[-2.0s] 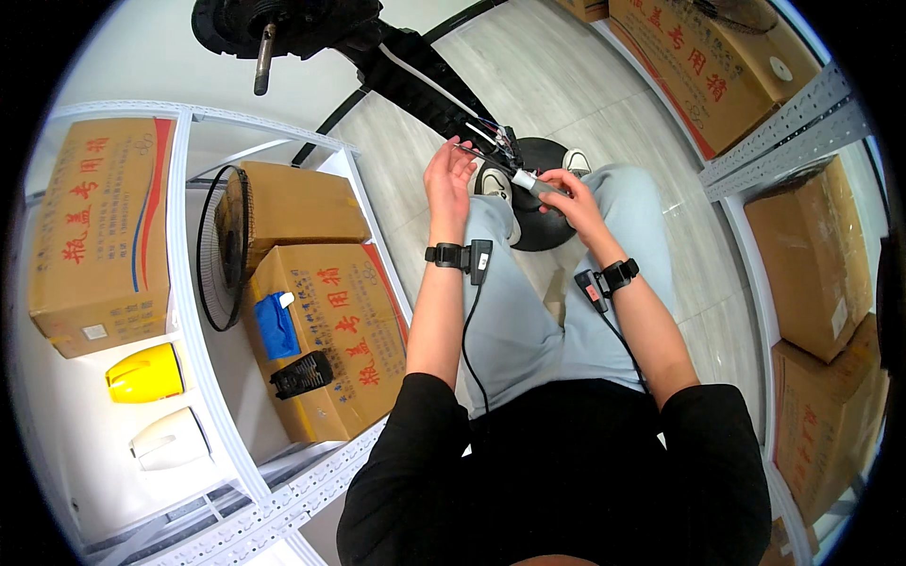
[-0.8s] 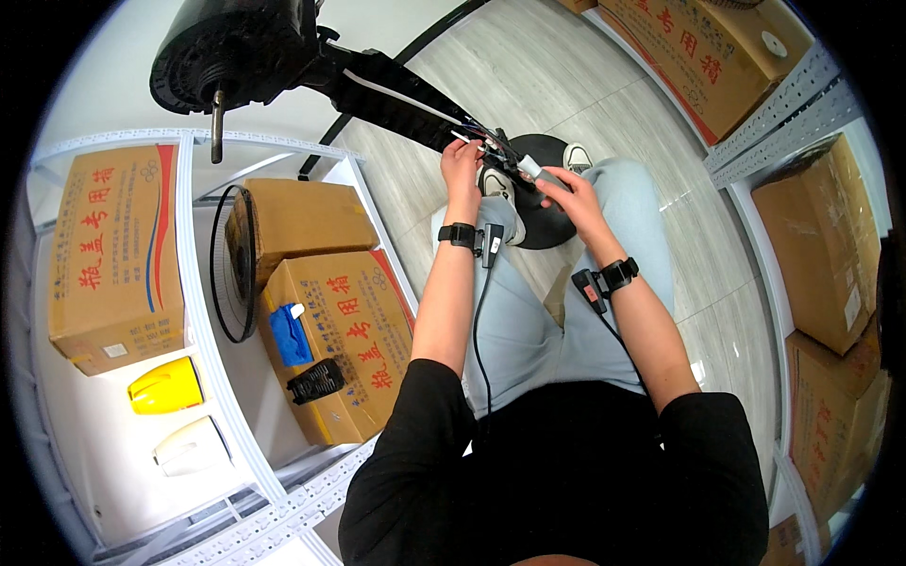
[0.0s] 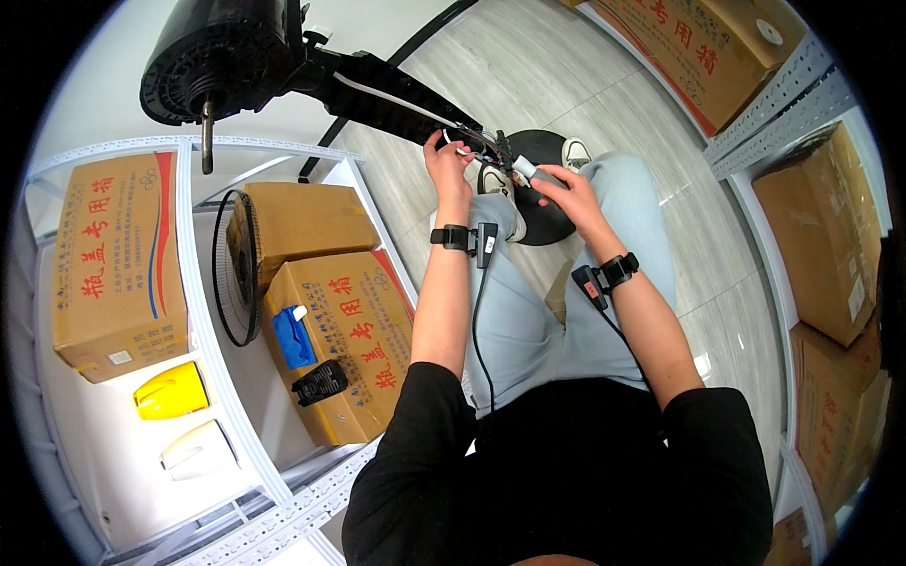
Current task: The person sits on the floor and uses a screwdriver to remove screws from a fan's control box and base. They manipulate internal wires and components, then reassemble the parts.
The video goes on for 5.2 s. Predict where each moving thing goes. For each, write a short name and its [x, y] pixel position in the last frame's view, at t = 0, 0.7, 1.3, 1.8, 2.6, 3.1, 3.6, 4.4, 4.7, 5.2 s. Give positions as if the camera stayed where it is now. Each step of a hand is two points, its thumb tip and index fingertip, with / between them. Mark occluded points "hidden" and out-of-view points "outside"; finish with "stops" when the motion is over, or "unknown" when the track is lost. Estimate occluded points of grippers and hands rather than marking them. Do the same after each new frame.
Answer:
gray-handled screwdriver: [529, 170] [518, 171] [514, 164] [514, 157] [515, 155] [517, 153] [517, 159] [515, 167] stops
left hand: [453, 143]/[441, 131] [454, 146]/[441, 131] [456, 151]/[441, 132] [453, 153]/[441, 133] [449, 154]/[442, 133] [450, 150]/[445, 130] [452, 148]/[445, 130] [475, 150]/[462, 129] [477, 144]/[465, 128] [470, 145]/[462, 128]
right hand: [534, 181]/[531, 172] [521, 182]/[522, 173] [518, 176]/[522, 167] [519, 168]/[523, 158] [523, 169]/[526, 151] [524, 169]/[526, 149] [520, 174]/[523, 154] [517, 178]/[518, 168] stops

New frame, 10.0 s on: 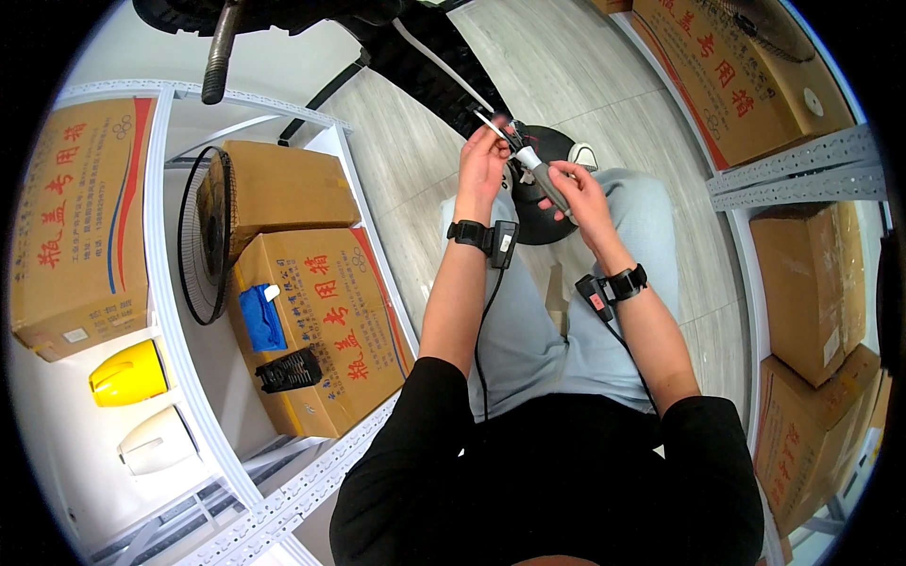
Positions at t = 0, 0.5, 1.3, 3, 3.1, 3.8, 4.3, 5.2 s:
gray-handled screwdriver: [534, 164] [533, 162] [532, 164] [531, 160] [531, 160] [527, 162] [521, 161] [507, 155]
left hand: [492, 126]/[501, 118] [490, 127]/[497, 118] [491, 126]/[498, 118] [488, 128]/[488, 121] [488, 128]/[488, 121] [460, 144]/[445, 138] [438, 105]/[421, 84] [444, 160]/[422, 140]
right hand: [550, 172]/[546, 167] [559, 166]/[542, 170] [541, 177]/[546, 159] [543, 168]/[534, 170] [544, 167]/[534, 170] [533, 171]/[529, 169] [530, 166]/[523, 167] [512, 157]/[505, 162]

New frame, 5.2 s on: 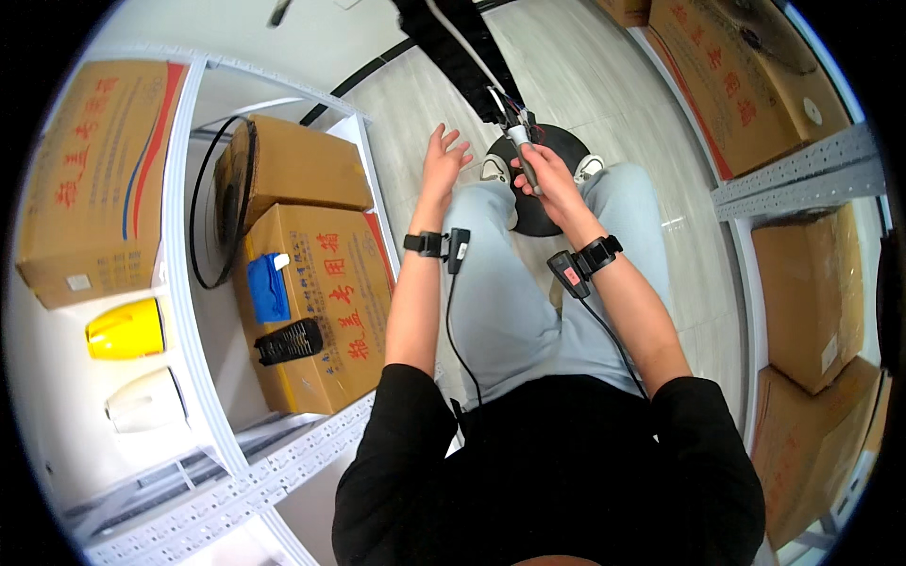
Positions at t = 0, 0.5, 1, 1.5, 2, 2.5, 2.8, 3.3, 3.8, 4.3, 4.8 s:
gray-handled screwdriver: [521, 143] [540, 159] [563, 157] [530, 190] [489, 184] [484, 172] [506, 185] [571, 197] [559, 193] [543, 171] [535, 179]
black slotted control panel cover: [289, 342] [289, 342] [286, 340] [293, 310] [371, 181] [395, 140] [406, 160] [458, 171] [446, 176] [440, 176] [430, 175]
white round timer switch with wires: hidden hidden hidden hidden hidden hidden hidden [521, 162] [521, 162] [528, 174] [535, 187]
left hand: [461, 144]/[442, 125] [342, 301]/[353, 294] [305, 335]/[311, 324] [326, 308]/[327, 296] [424, 214]/[431, 200] [430, 197]/[447, 185] [381, 183]/[423, 165] [416, 175]/[455, 158] [411, 181]/[443, 167] [411, 185]/[438, 170] [405, 186]/[431, 169]
right hand: [525, 144]/[518, 150] [545, 163]/[538, 165] [556, 166]/[560, 160] [511, 201]/[517, 189] [467, 199]/[466, 180] [459, 191]/[462, 171] [486, 203]/[487, 182] [553, 203]/[556, 204] [556, 196]/[551, 181] [550, 173]/[528, 152] [529, 189]/[531, 177]

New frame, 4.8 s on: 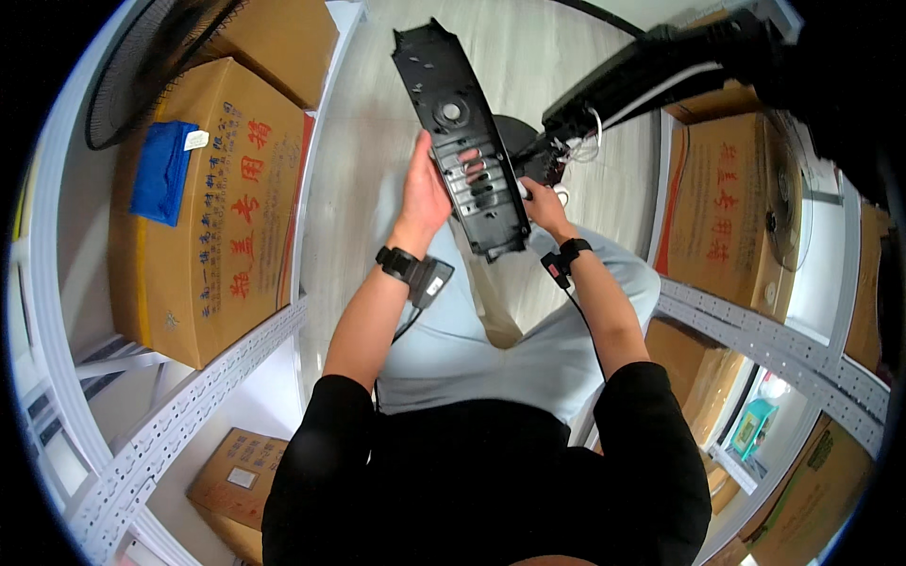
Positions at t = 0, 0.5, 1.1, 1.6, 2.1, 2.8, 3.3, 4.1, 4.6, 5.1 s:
gray-handled screwdriver: [522, 190] [558, 224] [592, 214] [530, 147] [524, 141] [521, 155] [531, 176] [513, 179] [520, 178] [541, 181]
black slotted control panel cover: [462, 140] [446, 151] [467, 160] [491, 175] [493, 174] [490, 178] [487, 179] [488, 180] [489, 183] [487, 190]
white round timer switch with wires: [534, 207] [534, 223] [559, 211] [494, 148] [492, 145] [484, 149] stops
left hand: [423, 132]/[459, 131] [397, 134]/[438, 126] [423, 134]/[456, 128] [458, 138]/[493, 140] [467, 143]/[494, 143] [483, 155]/[482, 137] [488, 153]/[469, 132] [492, 160]/[471, 138] stops
right hand: [512, 196]/[518, 184] [547, 212]/[528, 206] [579, 207]/[558, 194] [506, 143]/[508, 146] [502, 137]/[507, 146] [494, 162]/[502, 155] [527, 199]/[537, 159] [522, 203]/[531, 177] [525, 203]/[535, 175] [545, 208]/[557, 179]

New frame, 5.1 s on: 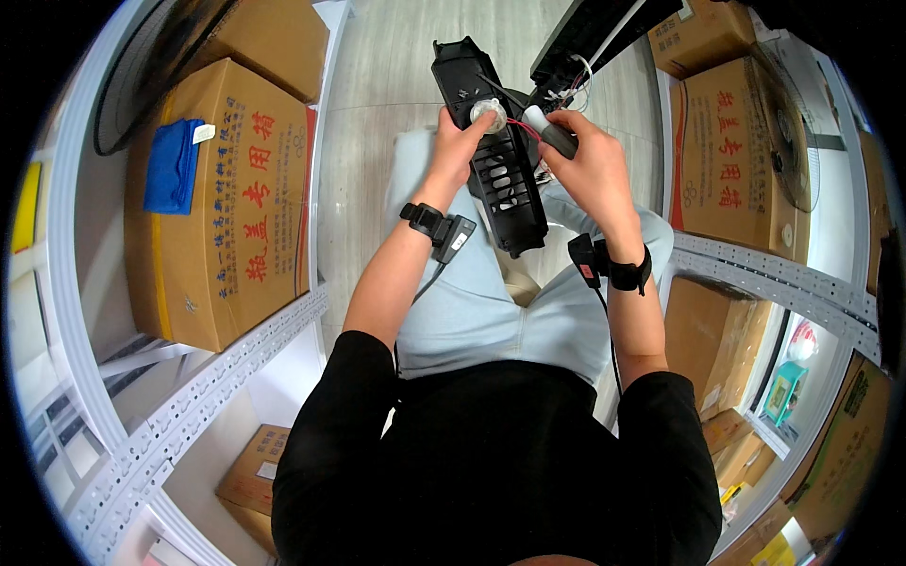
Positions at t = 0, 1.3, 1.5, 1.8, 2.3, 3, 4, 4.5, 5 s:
gray-handled screwdriver: [539, 122] [556, 125] [552, 142] [551, 147] [559, 152] [563, 146] [559, 139] [572, 113] [561, 108]
left hand: [492, 114]/[474, 103] [489, 108]/[453, 76] [490, 110]/[480, 87] [483, 108]/[482, 97] [480, 108]/[482, 102] [483, 108]/[486, 103] [487, 112]/[489, 105] [493, 112]/[482, 90] [503, 121]/[489, 98]
right hand: [547, 146]/[554, 119] [565, 147]/[570, 123] [562, 165]/[565, 140] [558, 171]/[564, 145] [566, 176]/[571, 151] [580, 171]/[576, 141] [582, 165]/[580, 136] [600, 133]/[616, 114] [587, 122]/[597, 102]

